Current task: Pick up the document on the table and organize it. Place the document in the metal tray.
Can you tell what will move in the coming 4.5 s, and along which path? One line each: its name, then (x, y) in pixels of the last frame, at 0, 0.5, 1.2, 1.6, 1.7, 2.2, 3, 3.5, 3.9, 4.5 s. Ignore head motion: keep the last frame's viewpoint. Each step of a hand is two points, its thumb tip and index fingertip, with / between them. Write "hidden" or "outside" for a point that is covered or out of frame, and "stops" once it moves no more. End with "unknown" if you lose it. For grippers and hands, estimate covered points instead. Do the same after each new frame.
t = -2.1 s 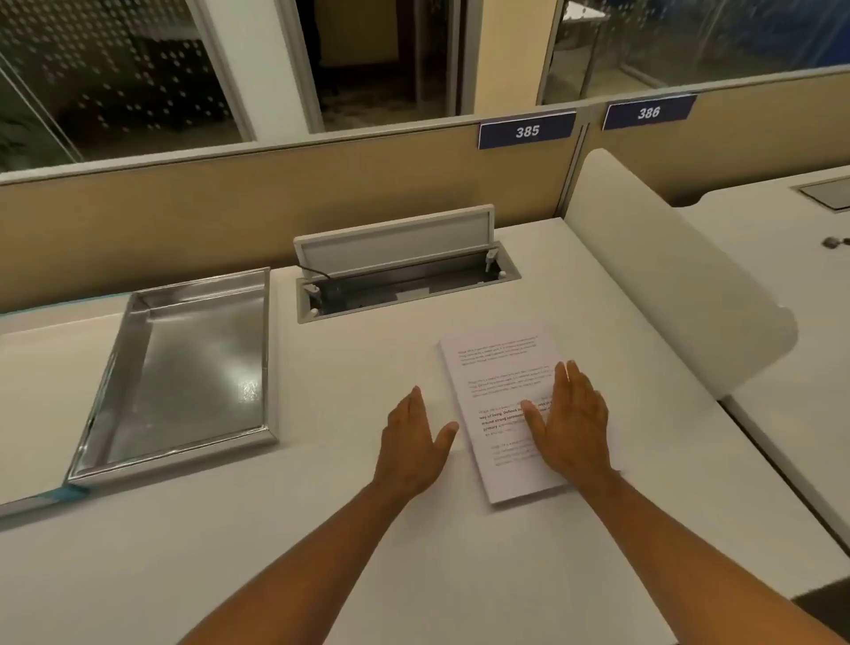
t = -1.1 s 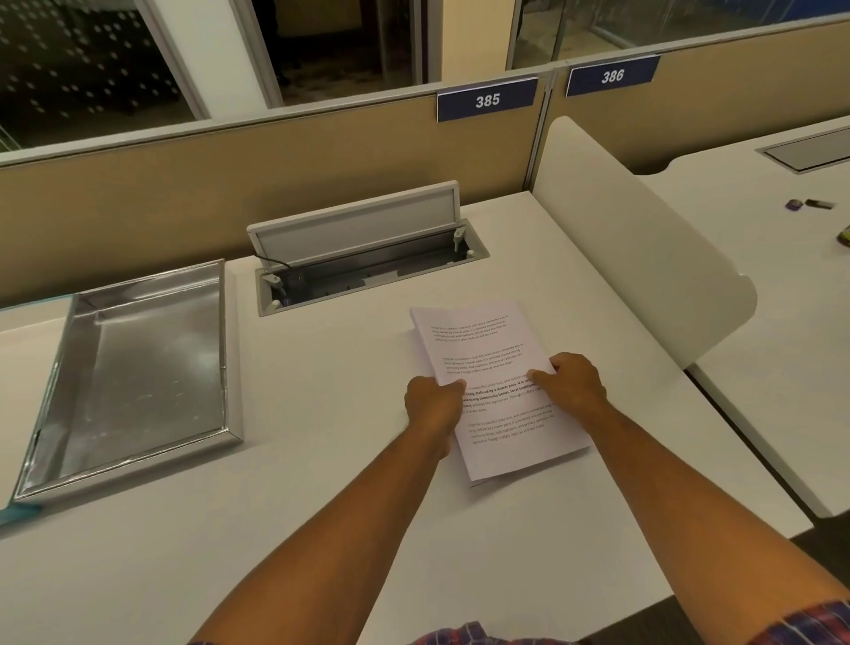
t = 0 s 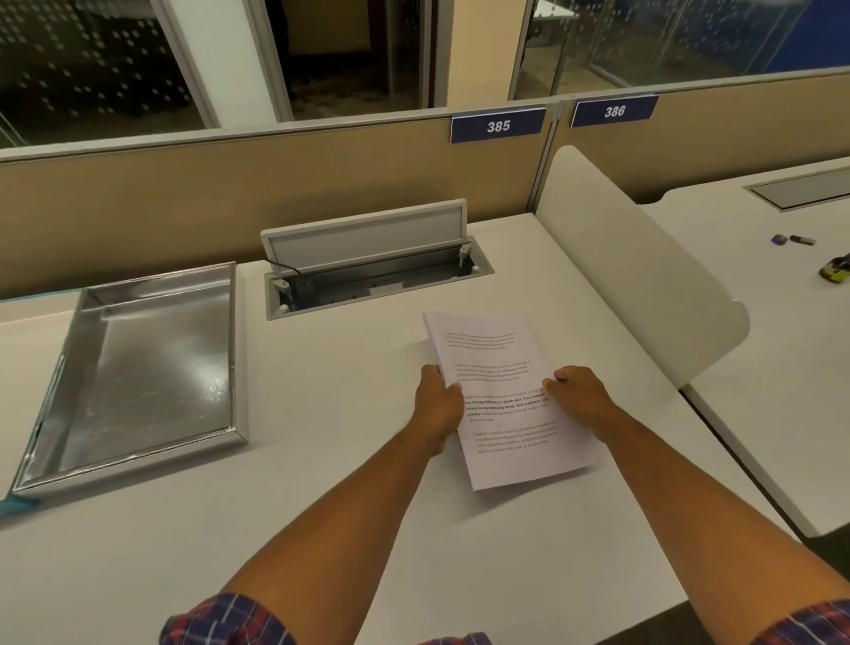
stack of printed paper: (506, 396) (425, 422) (274, 459) (247, 479) (237, 483) (225, 494) (203, 497) (216, 487) (127, 437) (2, 336)
left hand: (455, 384)/(454, 371) (384, 387)/(387, 368) (229, 452)/(226, 421) (237, 464)/(217, 440) (240, 459)/(212, 431) (224, 447)/(205, 419) (223, 449)/(205, 424) (238, 483)/(230, 460) (179, 437)/(185, 422) (72, 375)/(86, 375)
right hand: (550, 380)/(565, 387) (478, 387)/(462, 405) (391, 397)/(377, 379) (381, 414)/(374, 393) (372, 416)/(376, 384) (371, 420)/(375, 384) (379, 424)/(371, 405) (385, 440)/(372, 424) (322, 402)/(321, 397) (190, 341)/(203, 341)

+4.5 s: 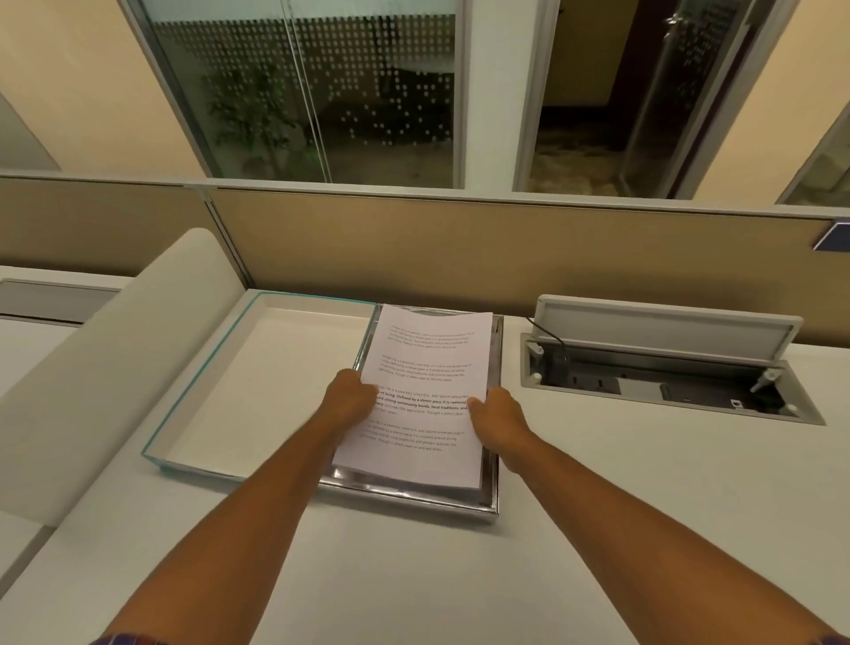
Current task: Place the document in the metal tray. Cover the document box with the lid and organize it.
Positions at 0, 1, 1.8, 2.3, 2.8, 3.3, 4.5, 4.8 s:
stack of printed paper: (422, 392) (413, 377) (347, 445) (347, 445) (347, 445) (347, 445) hidden hidden
teal and white box lid: (272, 383) (272, 383) (272, 383) (262, 382) (271, 337) (388, 344) (418, 384) (418, 391)
left hand: (369, 389)/(374, 390) (381, 396)/(376, 389) (248, 460)/(174, 489) (256, 464)/(210, 462) (277, 442)/(239, 402) (359, 455)/(344, 404) (358, 512)/(390, 450) (352, 505)/(381, 458)
right hand: (471, 395)/(474, 395) (419, 407)/(464, 372) (409, 504)/(441, 456) (410, 506)/(439, 456) (410, 507)/(439, 456) (467, 403)/(460, 406) (482, 455)/(490, 458) (487, 472)/(494, 476)

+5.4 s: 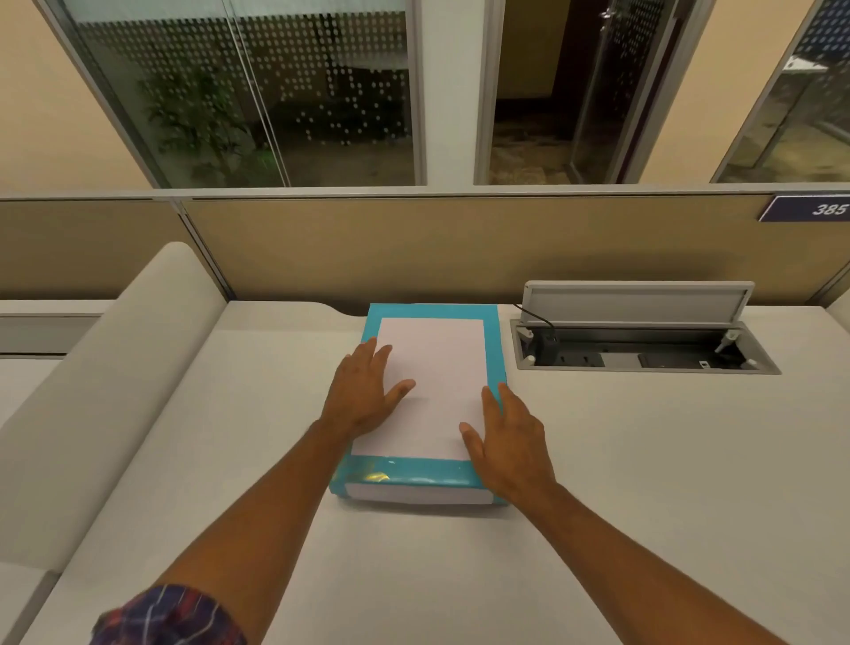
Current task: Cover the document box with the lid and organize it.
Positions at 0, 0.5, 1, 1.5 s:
left hand: (412, 379)/(387, 346) (416, 353)/(388, 327) (416, 356)/(389, 328) (429, 397)/(402, 358)
right hand: (460, 423)/(487, 389) (441, 416)/(464, 388) (440, 415)/(463, 388) (463, 421)/(482, 380)

